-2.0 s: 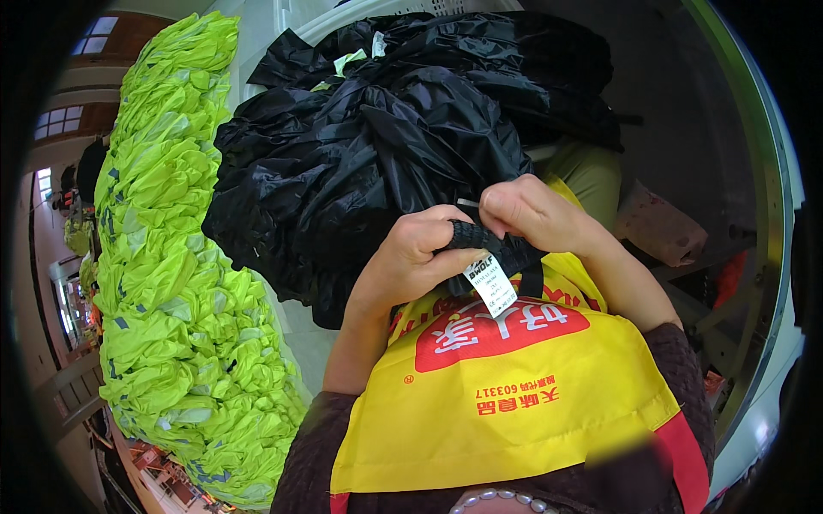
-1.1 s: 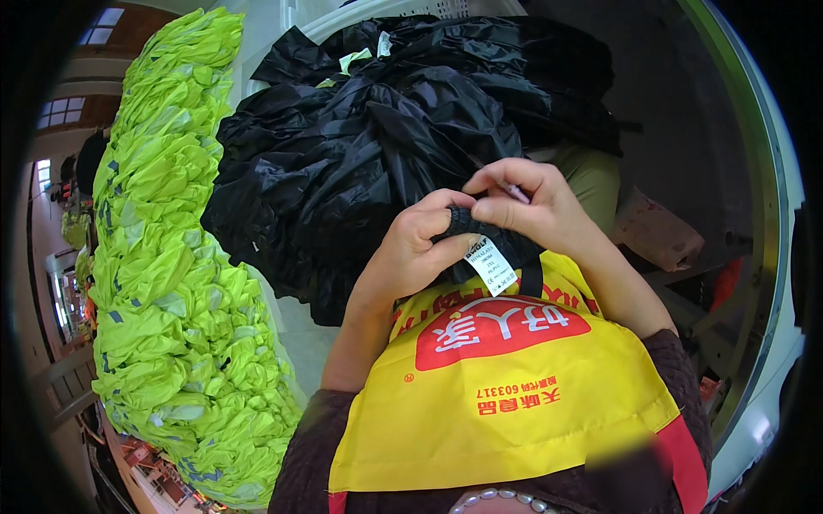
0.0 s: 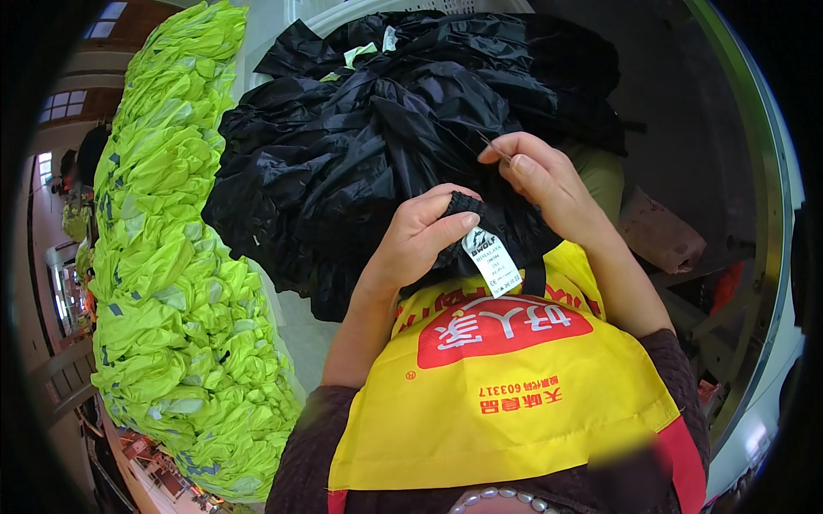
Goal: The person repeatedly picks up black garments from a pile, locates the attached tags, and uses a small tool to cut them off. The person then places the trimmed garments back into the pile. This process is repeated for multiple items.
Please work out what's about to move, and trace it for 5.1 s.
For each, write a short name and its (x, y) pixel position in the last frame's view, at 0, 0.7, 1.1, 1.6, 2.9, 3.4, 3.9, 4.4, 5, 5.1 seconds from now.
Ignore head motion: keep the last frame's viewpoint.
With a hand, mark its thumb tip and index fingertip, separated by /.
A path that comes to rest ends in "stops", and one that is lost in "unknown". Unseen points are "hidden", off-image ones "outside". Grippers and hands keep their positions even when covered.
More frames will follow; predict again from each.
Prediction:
small thread snips: (500, 152) (484, 199) (492, 191) (486, 206) (548, 119) (455, 190) (485, 193) (448, 195) (433, 158) (440, 142)
black garment with white tag: (444, 164) (440, 162) (440, 163) (440, 162) (449, 158) (439, 145) (442, 149) (441, 157) (440, 168) (440, 165)
left hand: (464, 221)/(479, 207) (469, 229)/(483, 216) (467, 226)/(478, 218) (473, 237)/(479, 232) (469, 244)/(472, 216) (435, 259)/(438, 232) (408, 235)/(412, 215) (446, 258)/(451, 229) (451, 263)/(459, 237) (446, 260)/(450, 232)
right hand: (502, 168)/(492, 162) (491, 211)/(492, 201) (505, 198)/(496, 203) (498, 210)/(497, 218) (511, 135)/(509, 144) (437, 213)/(421, 201) (455, 211)/(457, 208) (458, 202)/(475, 191) (443, 162)/(469, 187) (453, 155)/(460, 174)

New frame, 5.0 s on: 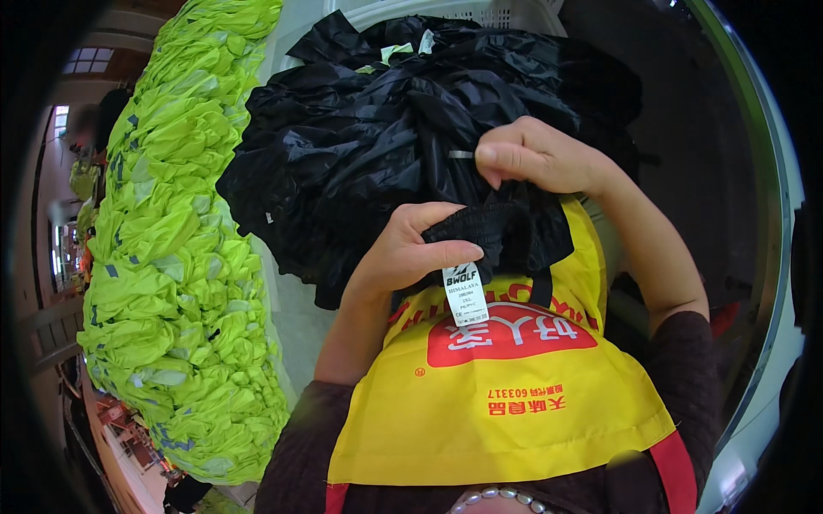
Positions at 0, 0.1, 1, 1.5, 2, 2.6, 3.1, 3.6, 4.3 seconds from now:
small thread snips: (468, 155) (477, 141) (632, 138) (512, 192) (545, 200) (542, 161) (537, 119) (564, 119) (570, 104)
black garment with white tag: (460, 173) (460, 171) (423, 182) hidden hidden hidden hidden hidden hidden
black garment with white tag: hidden hidden (553, 111) (534, 140) (503, 151) (463, 175) (466, 153) (491, 147) (495, 144)
left hand: (471, 259)/(481, 235) (466, 255)/(472, 229) (239, 269)/(230, 261) (489, 148)/(481, 134) (448, 144)/(461, 137) (435, 250)/(442, 244) (401, 227)/(409, 213) (475, 241)/(469, 176) (465, 194)/(459, 183)
right hand: (480, 160)/(496, 189) (490, 154)/(489, 176) (620, 137)/(628, 137) (498, 204)/(501, 185) (514, 220)/(524, 198) (505, 263)/(503, 200) (521, 134)/(511, 139) (546, 133)/(537, 138) (551, 116)/(542, 125)

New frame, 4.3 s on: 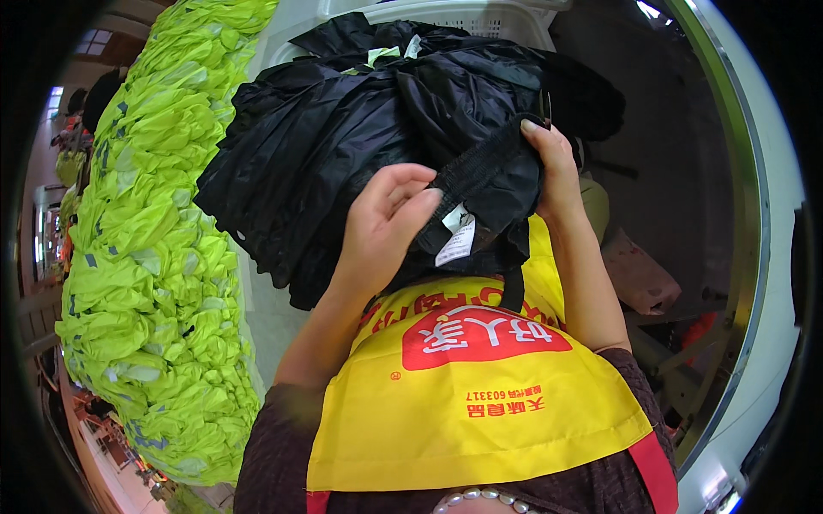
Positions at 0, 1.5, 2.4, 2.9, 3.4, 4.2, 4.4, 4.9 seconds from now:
small thread snips: (547, 112) (544, 123) (552, 135) (503, 183) (510, 149) (546, 151) (528, 160) (481, 186)
black garment with white tag: (469, 148) (489, 113) (497, 121) (505, 126) (497, 129) (484, 133) (487, 132) (501, 135)
left hand: (436, 194)/(431, 184) (482, 179)/(475, 172) (481, 185)/(476, 179) (484, 201)/(485, 189) (479, 208)/(477, 200) (470, 217)/(467, 205) (476, 216)/(471, 208) (473, 221)/(476, 208)
right hand: (526, 123)/(518, 132) (533, 141)/(496, 133) (557, 127)/(515, 147) (511, 191)/(505, 205) (515, 161)/(508, 201) (506, 153)/(516, 161) (524, 162)/(509, 170) (490, 191)/(497, 200)

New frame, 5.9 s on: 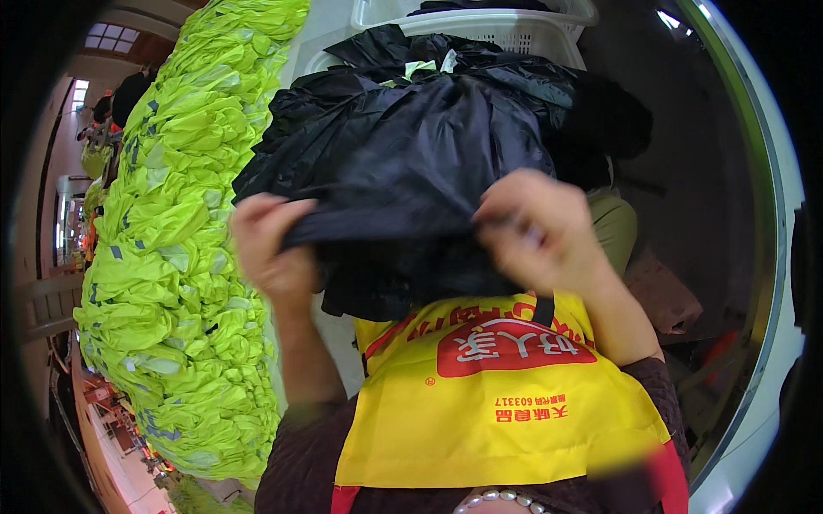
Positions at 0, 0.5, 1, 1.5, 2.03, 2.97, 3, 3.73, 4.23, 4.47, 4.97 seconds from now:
small thread snips: (525, 230) (427, 207) (646, 148) (645, 128) (633, 132) (557, 162) (552, 168) (647, 170) (634, 189) (617, 152) (576, 144)
black garment with white tag: (418, 173) (401, 181) (451, 143) hidden hidden hidden hidden hidden hidden hidden hidden
black garment with white tag: hidden hidden (572, 103) (563, 105) (579, 98) (582, 111) (591, 120) (579, 127) (578, 119) (561, 124) (505, 147)
left hand: (299, 224)/(298, 203) (287, 235)/(292, 227) (601, 267)/(620, 248) (724, 370)/(713, 360) outside (542, 214)/(536, 168) (539, 211)/(542, 178) (559, 223)/(560, 206) (574, 184)/(557, 129) (513, 115)/(518, 103) (433, 233)/(445, 232)
right hand: (488, 233)/(484, 216) (421, 209)/(412, 195) (631, 141)/(627, 141) (637, 127)/(639, 135) (684, 117)/(678, 117) (537, 174)/(512, 159) (529, 184)/(505, 165) (643, 168)/(650, 163) (599, 185)/(601, 131) (607, 154)/(618, 118) (551, 164)/(560, 166)

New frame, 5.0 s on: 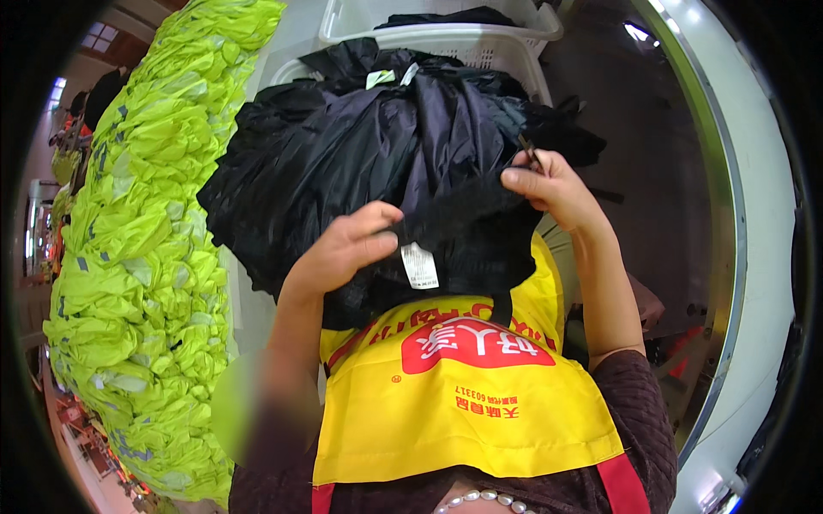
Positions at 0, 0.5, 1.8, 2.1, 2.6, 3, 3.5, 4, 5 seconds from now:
small thread snips: (531, 157) (564, 136) (571, 115) (530, 119) (523, 145) (515, 174) (531, 202) (553, 158) (506, 202)
black garment with white tag: (463, 161) (477, 173) (496, 176) (486, 166) (490, 135) (495, 139) (494, 140) (495, 162) (501, 164)
left hand: (393, 244)/(404, 242) (453, 251)/(441, 246) (489, 261)/(488, 257) (484, 230)/(482, 212) (491, 191)/(486, 188) (480, 195)/(486, 188) (493, 208)/(498, 192) (486, 206)/(455, 203) (488, 223)/(495, 211)
right hand: (507, 176)/(515, 178) (519, 148)/(531, 150) (537, 112)/(535, 117) (500, 119)/(500, 126) (482, 155)/(469, 135) (480, 185)/(465, 162) (503, 166)/(503, 158) (554, 172)/(537, 179) (517, 217)/(502, 222)

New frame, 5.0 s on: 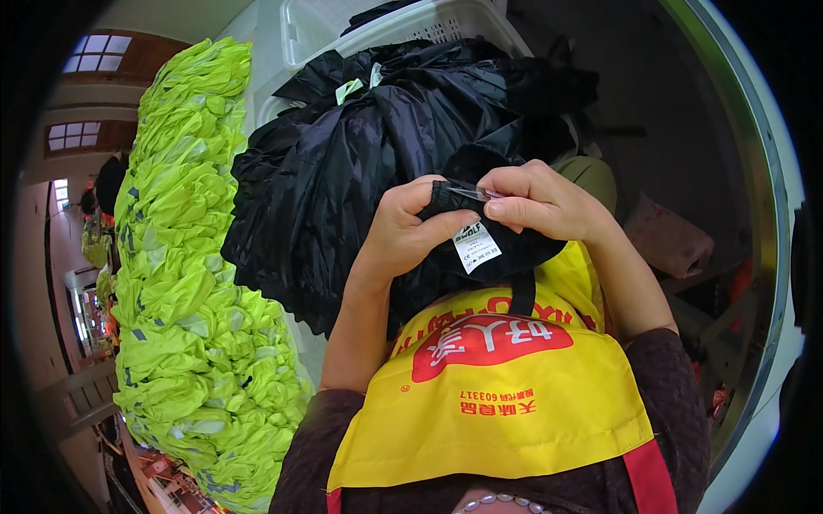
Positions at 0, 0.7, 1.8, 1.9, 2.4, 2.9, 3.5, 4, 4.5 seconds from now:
small thread snips: (478, 193) (470, 198) (475, 197) (475, 198) (482, 177) (470, 181) (458, 185) (495, 173) (483, 174)
left hand: (468, 221)/(472, 205) (471, 236)/(470, 221) (469, 219)/(470, 209) (469, 219)/(469, 210) (467, 219)/(469, 206) (461, 221)/(460, 210) (462, 225)/(463, 213) (460, 216)/(459, 209) (455, 213)/(454, 206)
right hand: (490, 209)/(485, 214) (484, 211)/(480, 215) (480, 217)/(494, 203) (483, 218)/(496, 202) (452, 197)/(456, 179) (481, 161)/(478, 164) (466, 192)/(482, 192) (466, 198)/(463, 189) (498, 180)/(494, 186)

